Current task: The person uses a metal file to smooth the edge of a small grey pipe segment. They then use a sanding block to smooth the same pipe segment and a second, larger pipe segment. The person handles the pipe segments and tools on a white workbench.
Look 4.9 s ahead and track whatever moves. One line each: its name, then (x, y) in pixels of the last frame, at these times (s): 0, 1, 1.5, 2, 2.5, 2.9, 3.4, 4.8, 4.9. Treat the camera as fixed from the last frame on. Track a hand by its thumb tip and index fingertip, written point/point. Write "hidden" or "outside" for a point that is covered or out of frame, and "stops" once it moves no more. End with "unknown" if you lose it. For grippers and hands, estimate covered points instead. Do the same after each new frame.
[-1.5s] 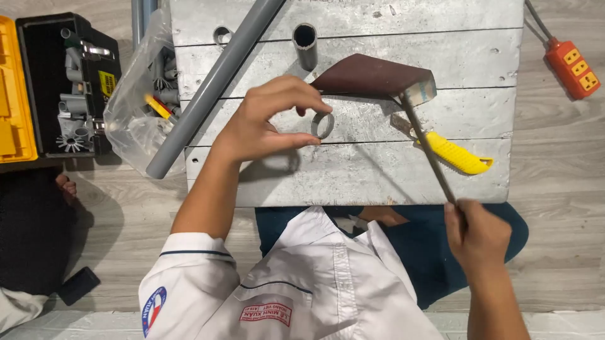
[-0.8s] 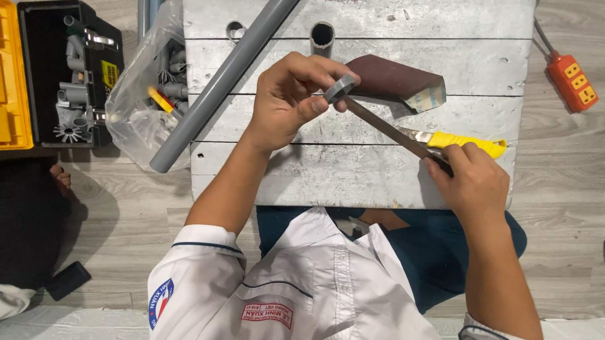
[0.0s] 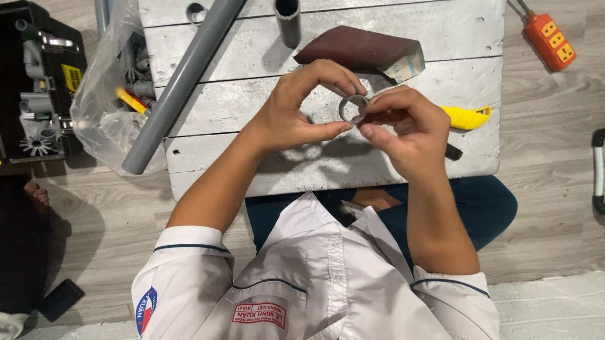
small grey pipe ring: (354, 109) (440, 65) (399, 93) (357, 121) (347, 119) (326, 111) (309, 112) (326, 125) (324, 127)
long flat metal file: (408, 126) (408, 126) (408, 126) (408, 126) (393, 113) (398, 133) (400, 166) (371, 171) (365, 169)
left hand: (350, 131)/(348, 96) (345, 82)/(351, 76) (351, 101)/(354, 90) (343, 134)/(347, 121) (339, 127)/(349, 109) (315, 126)/(315, 107) (299, 132)/(309, 93) (320, 141)/(323, 117) (318, 140)/(319, 119)
right hand: (363, 129)/(375, 110) (452, 56)/(456, 50) (424, 79)/(432, 49) (425, 111)/(435, 91) (421, 146)/(426, 129) (433, 178)/(436, 170) (427, 209)/(429, 205) (417, 216)/(418, 218) (408, 214)/(411, 215)

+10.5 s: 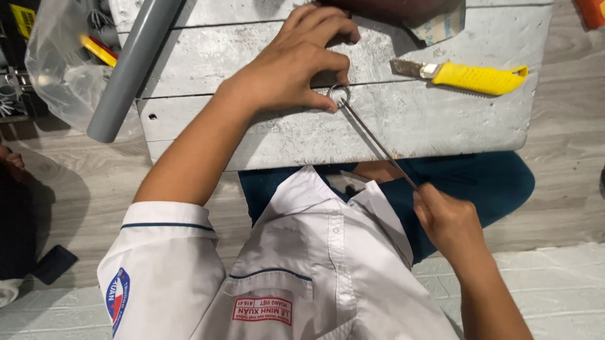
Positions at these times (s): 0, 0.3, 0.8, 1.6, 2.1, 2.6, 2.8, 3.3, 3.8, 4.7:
long flat metal file: (383, 149) (387, 154) (383, 148) (387, 149) (380, 137) (379, 138) (389, 148) (385, 141) (385, 144) (381, 146)
left hand: (329, 112)/(332, 86) (331, 115)/(335, 87) (332, 115)/(336, 87) (333, 109)/(334, 83) (335, 107)/(335, 83) (337, 108)/(335, 85) (335, 110)/(337, 87) (335, 109)/(346, 88) (335, 117)/(346, 95) (336, 118)/(349, 98)

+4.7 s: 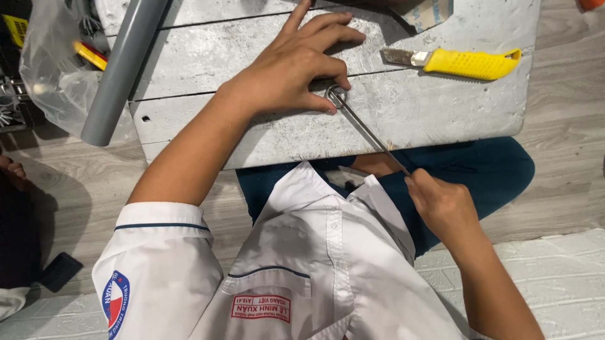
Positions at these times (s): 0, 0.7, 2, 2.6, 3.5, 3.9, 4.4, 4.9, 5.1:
long flat metal file: (374, 138) (379, 141) (381, 143) (384, 149) (383, 141) (375, 134) (375, 135) (385, 141) (376, 134)
right hand: (412, 180)/(422, 190) (419, 185)/(427, 194) (420, 185)/(432, 199) (421, 191)/(430, 203) (421, 183)/(431, 194) (410, 176)/(421, 188) (412, 179)/(421, 185) (421, 184)/(431, 192) (412, 178)/(422, 186)

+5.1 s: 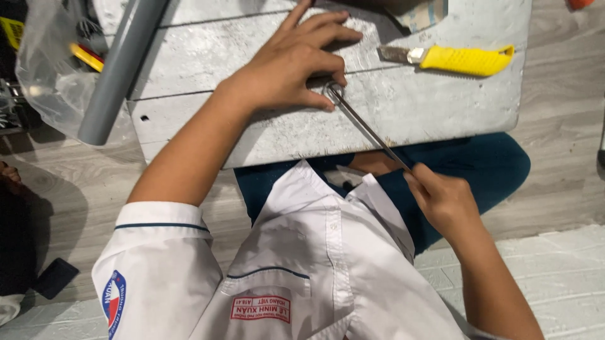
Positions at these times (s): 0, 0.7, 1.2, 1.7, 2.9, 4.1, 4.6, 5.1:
small grey pipe ring: (333, 93) (330, 94) (341, 79) (342, 83) (337, 95) (336, 100) stops
long flat metal file: (373, 135) (383, 146) (404, 97) (376, 70) (365, 124) (369, 131) stops
left hand: (326, 110)/(333, 87) (323, 111)/(332, 87) (338, 101)/(352, 69) (327, 102)/(352, 74) (323, 109)/(342, 86) (328, 116)/(338, 92) stops
right hand: (411, 178)/(420, 186) (419, 188)/(428, 196) (418, 160)/(417, 151) (388, 138)/(387, 148) (400, 159)/(408, 168) (414, 170)/(415, 177) (404, 164)/(407, 170) (410, 170)/(414, 176)

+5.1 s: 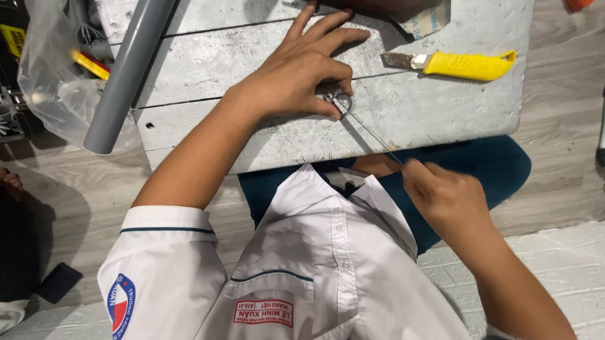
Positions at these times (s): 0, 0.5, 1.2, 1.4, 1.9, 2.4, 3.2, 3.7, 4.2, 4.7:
small grey pipe ring: (340, 105) (341, 105) (342, 103) (342, 104) (343, 103) (343, 102) (347, 110) (345, 112) (345, 112) (341, 77)
long flat metal file: (372, 135) (375, 136) (382, 140) (378, 133) (378, 132) (377, 135) (376, 137) (368, 134) (378, 140) (448, 105)
left hand: (330, 120)/(341, 92) (330, 121)/(342, 92) (332, 120)/(344, 93) (331, 120)/(345, 93) (332, 119)/(344, 93) (333, 118)/(344, 93) (335, 127)/(348, 100) (333, 127)/(347, 102) (333, 129)/(347, 102) (341, 89)/(362, 72)
right hand: (413, 172)/(417, 179) (415, 178)/(424, 183) (424, 177)/(433, 192) (417, 174)/(425, 181) (422, 173)/(426, 178) (420, 176)/(425, 183) (412, 181)/(414, 181) (409, 174)/(418, 178) (418, 177)/(429, 187) (466, 159)/(469, 157)

